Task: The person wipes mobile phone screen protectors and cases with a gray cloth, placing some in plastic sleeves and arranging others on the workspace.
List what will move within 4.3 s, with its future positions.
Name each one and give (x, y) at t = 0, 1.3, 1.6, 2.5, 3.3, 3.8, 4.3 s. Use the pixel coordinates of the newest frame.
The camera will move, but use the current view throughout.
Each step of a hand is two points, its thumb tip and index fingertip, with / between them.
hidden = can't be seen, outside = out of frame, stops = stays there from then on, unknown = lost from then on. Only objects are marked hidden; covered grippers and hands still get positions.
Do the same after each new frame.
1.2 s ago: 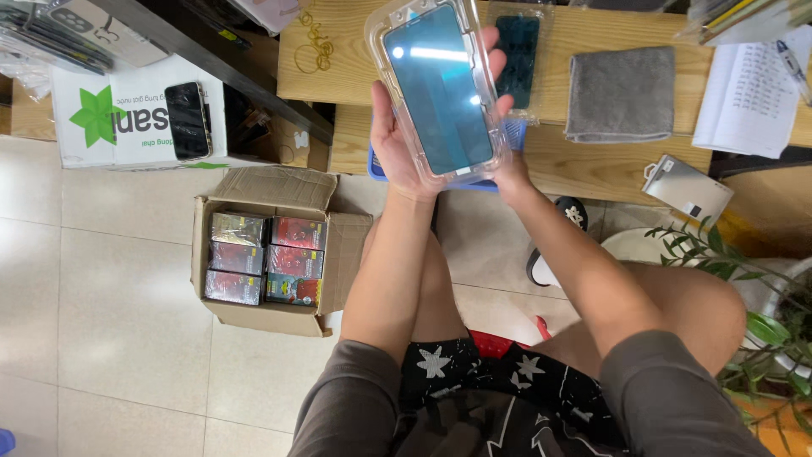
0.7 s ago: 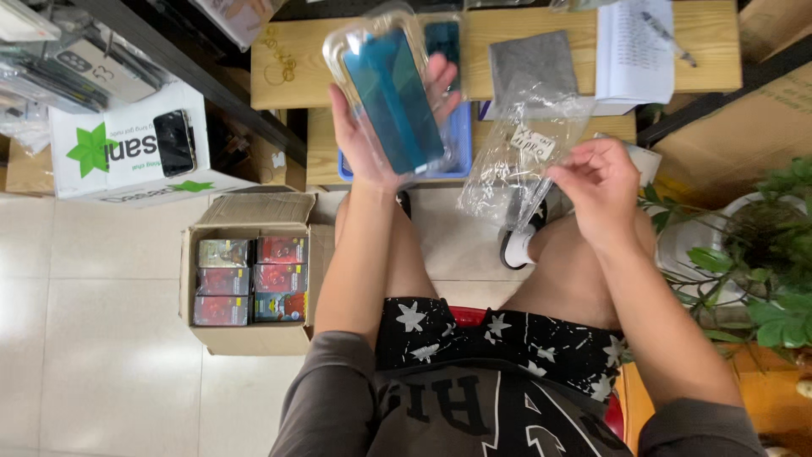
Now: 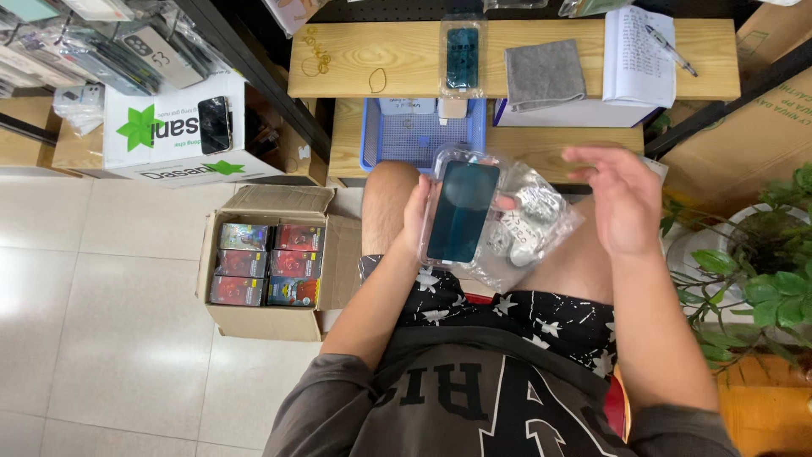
teal phone screen in clear plastic tray: (462, 211) (563, 104) (569, 107) (547, 158) (512, 206) (476, 253) (487, 251)
clear plastic sleeve with handwritten label: (527, 226) (468, 219) (464, 227) (463, 251) (479, 264) (471, 266) (479, 268)
left hand: (425, 167)/(496, 167) (441, 193)/(439, 182) (439, 189)/(444, 188) (455, 206)/(458, 210) (468, 222)/(465, 215) (460, 226)/(456, 207) (469, 243)/(459, 195)
right hand: (591, 174)/(574, 156) (660, 78)/(658, 84) (672, 83)/(663, 93) (626, 126)/(624, 137) (560, 159)/(555, 161) (507, 206)/(509, 201) (514, 195)/(515, 189)

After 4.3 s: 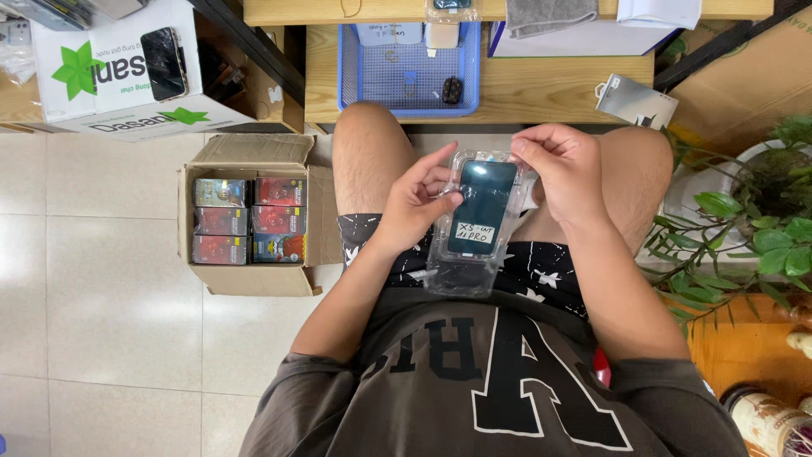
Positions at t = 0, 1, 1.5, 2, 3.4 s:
teal phone screen in clear plastic tray: (482, 207) (466, 224) (481, 213) (476, 215) (446, 41)
clear plastic sleeve with handwritten label: (473, 226) (463, 231) (475, 221) (471, 224) (445, 33)
left hand: (463, 199)/(451, 145) (462, 212)/(442, 160) (446, 200)/(447, 194) (451, 198)/(449, 198) (428, 11)/(425, 18)
right hand: (513, 143)/(514, 135) (498, 165)/(500, 159) (521, 158)/(525, 149) (521, 161)/(524, 152) (461, 80)/(461, 79)

